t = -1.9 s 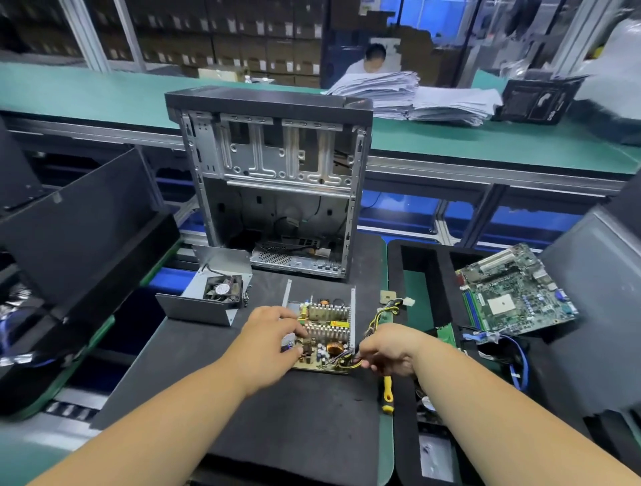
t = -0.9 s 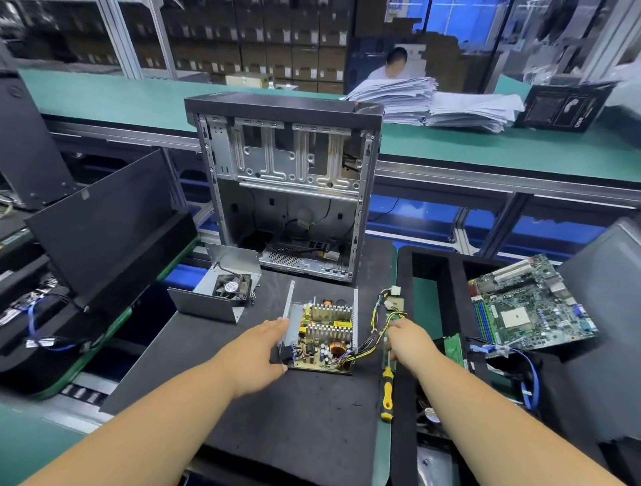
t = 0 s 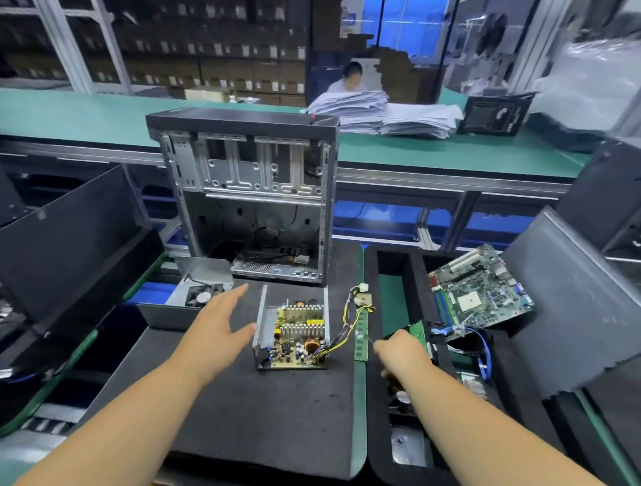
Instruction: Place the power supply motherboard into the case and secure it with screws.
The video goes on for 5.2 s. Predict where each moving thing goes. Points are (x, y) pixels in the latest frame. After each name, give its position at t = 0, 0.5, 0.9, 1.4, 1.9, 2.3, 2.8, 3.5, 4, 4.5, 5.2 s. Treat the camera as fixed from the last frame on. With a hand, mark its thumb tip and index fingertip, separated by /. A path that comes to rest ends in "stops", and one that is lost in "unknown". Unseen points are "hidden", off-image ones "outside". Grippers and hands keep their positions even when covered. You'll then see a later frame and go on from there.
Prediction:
yellow and black screwdriver: (382, 351) (316, 260) (235, 257) (248, 247) (262, 250) (259, 243) (241, 229) (281, 261) (318, 324) (316, 349) (293, 334)
small screw: hidden hidden hidden hidden hidden hidden (243, 261) (267, 294) (266, 343) (269, 362) hidden
left hand: (254, 324)/(245, 284) (203, 289)/(209, 281) (213, 294)/(214, 291) (220, 293)/(221, 295) (223, 291)/(226, 295) (230, 270)/(233, 273) (239, 263)/(244, 263) (264, 294)/(267, 295) (264, 342)/(265, 344) (282, 368)/(279, 359) (274, 368)/(261, 335)
right hand: (381, 351)/(385, 354) (336, 267)/(338, 272) (273, 275)/(270, 272) (281, 267)/(280, 265) (292, 270)/(292, 268) (289, 262)/(294, 260) (290, 242)/(288, 251) (316, 276)/(313, 279) (327, 318)/(328, 316) (328, 339)/(333, 331) (319, 333)/(320, 321)

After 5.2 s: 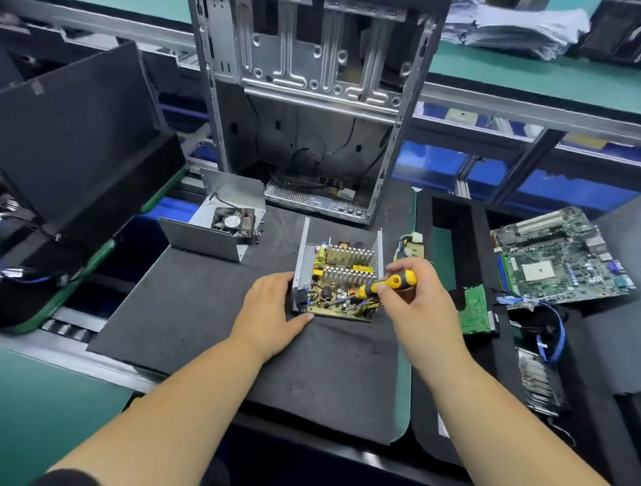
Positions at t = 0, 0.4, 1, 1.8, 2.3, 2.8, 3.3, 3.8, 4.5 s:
yellow and black screwdriver: (375, 289) (338, 274) (326, 271) (314, 275) (316, 271) (312, 276) (315, 276) (321, 279) hidden
right hand: (381, 286)/(387, 273) (335, 276)/(336, 259) (321, 276)/(319, 260) (315, 258)/(331, 266) (309, 269)/(333, 267) (308, 264)/(320, 256) (325, 256)/(332, 258) (332, 249)/(343, 268) (312, 246)/(333, 270)

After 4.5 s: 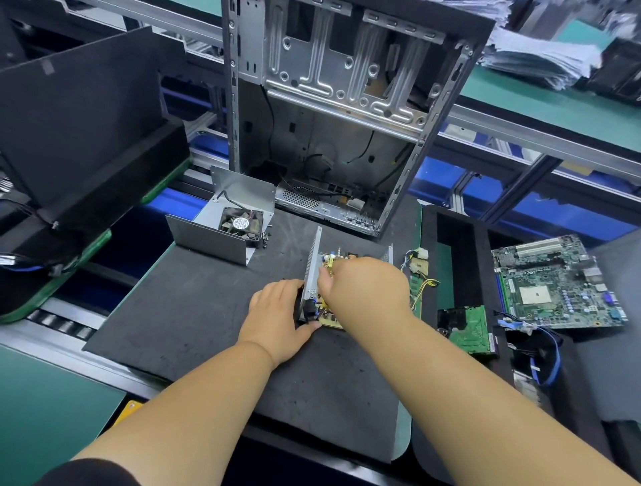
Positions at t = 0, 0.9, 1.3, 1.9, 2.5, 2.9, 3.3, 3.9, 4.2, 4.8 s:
yellow and black screwdriver: hidden hidden (333, 283) (329, 282) (346, 292) (408, 294) (469, 287) (424, 229) (366, 211) (362, 214)
left hand: (318, 319)/(305, 288) (319, 319)/(305, 284) (318, 320)/(306, 285) (318, 320)/(305, 285) (318, 320)/(309, 286) (319, 318)/(306, 296) (311, 261)/(295, 240) (245, 226)/(256, 213) (238, 201)/(245, 193) (270, 229)/(269, 228)
right hand: (330, 261)/(349, 286) (337, 267)/(347, 281) (334, 282)/(339, 272) (339, 279)/(344, 277) (351, 286)/(356, 285) (427, 288)/(430, 303) (477, 306)/(469, 306) (413, 255)/(413, 235) (356, 233)/(357, 217) (351, 234)/(354, 220)

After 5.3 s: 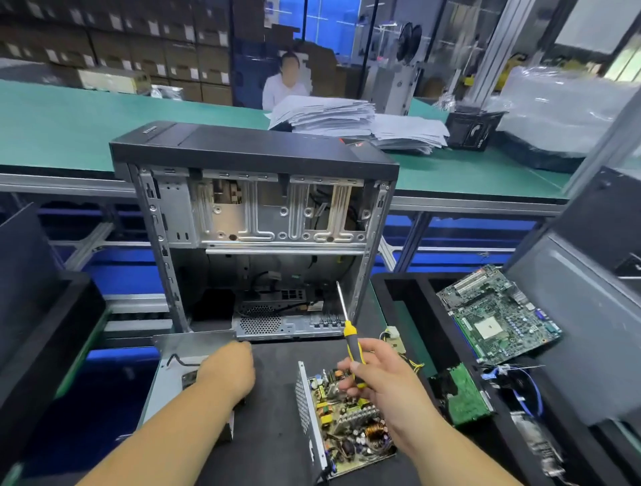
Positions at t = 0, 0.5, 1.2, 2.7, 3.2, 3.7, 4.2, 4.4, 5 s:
yellow and black screwdriver: (352, 341) (323, 331) (331, 321) (536, 480) outside (551, 480) (536, 474) (519, 482) (442, 455)
small screw: hidden (267, 330) (281, 314) (435, 436) (456, 450) (444, 447) (449, 439) (446, 440) (407, 416)
left hand: (245, 363)/(250, 365) (258, 328)/(264, 329) (274, 317)/(281, 313) (425, 433)/(436, 438) (445, 449)/(458, 454) (435, 449)/(446, 453) (438, 440)/(451, 447) (438, 441)/(447, 445) (399, 409)/(415, 420)
right hand: (348, 367)/(346, 349) (336, 342)/(331, 335) (347, 327)/(340, 323) outside outside outside (552, 484)/outside outside (468, 485)/(441, 476)

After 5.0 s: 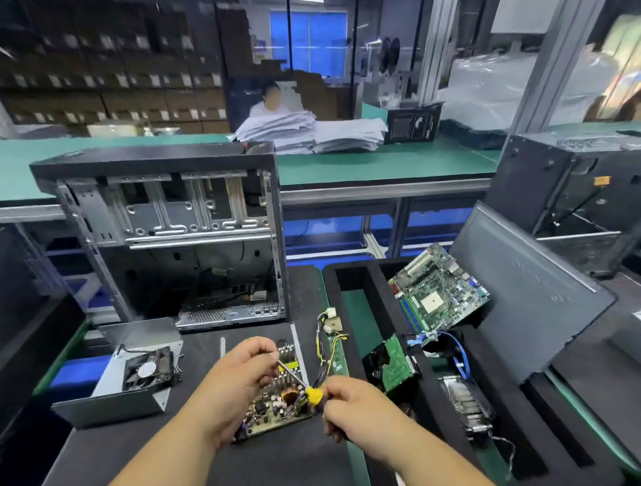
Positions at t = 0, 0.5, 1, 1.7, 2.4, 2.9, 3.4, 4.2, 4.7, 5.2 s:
yellow and black screwdriver: (316, 396) (346, 376) (338, 368) (340, 387) (299, 364) (299, 334) (314, 323) (319, 392) (315, 391) (319, 376)
power supply circuit board with wires: (273, 393) (273, 393) (277, 379) (278, 385) (277, 383) (277, 383) (281, 381) stops
left hand: (276, 358)/(279, 362) (272, 388)/(277, 356) (271, 411)/(282, 364) (268, 411)/(280, 367) (261, 412)/(280, 369) (261, 412)/(280, 368) (263, 411)/(280, 368) (280, 420)/(281, 375) (277, 399)/(275, 398) (283, 403)/(279, 404)
right hand: (332, 417)/(317, 415) (326, 384)/(340, 394) (315, 373)/(326, 384) (319, 391)/(322, 403) (292, 376)/(293, 396) (288, 348)/(297, 356) (305, 332)/(317, 331) (335, 395)/(323, 394) (334, 389)/(320, 390) (330, 375)/(322, 355)

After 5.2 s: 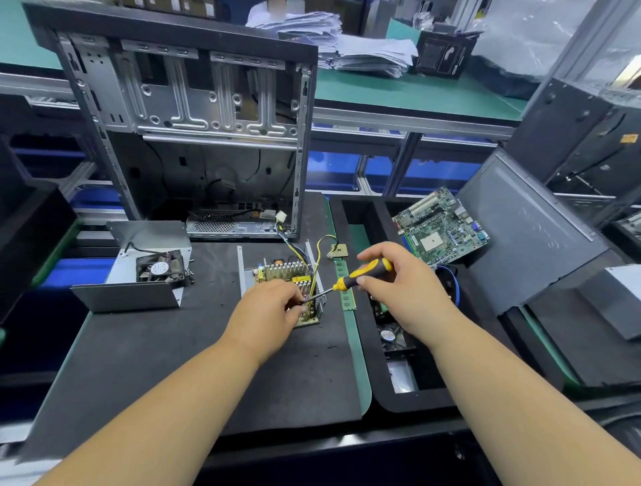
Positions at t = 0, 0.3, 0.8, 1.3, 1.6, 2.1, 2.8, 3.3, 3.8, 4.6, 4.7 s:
yellow and black screwdriver: (351, 281) (348, 282) (348, 286) (327, 294) (326, 292) (322, 295) (318, 287) hidden hidden (318, 297) (317, 297)
left hand: (303, 305)/(300, 306) (306, 308)/(301, 309) (311, 323)/(301, 279) (308, 327)/(292, 283) stops
right hand: (360, 281)/(357, 262) (360, 273)/(358, 262) (352, 285)/(349, 275) (327, 295)/(323, 283) (327, 294)/(322, 282) (329, 295)/(322, 291) (310, 286)/(315, 279) (308, 281)/(314, 273) (315, 283)/(318, 277) (310, 272)/(330, 276) (312, 272)/(331, 273)

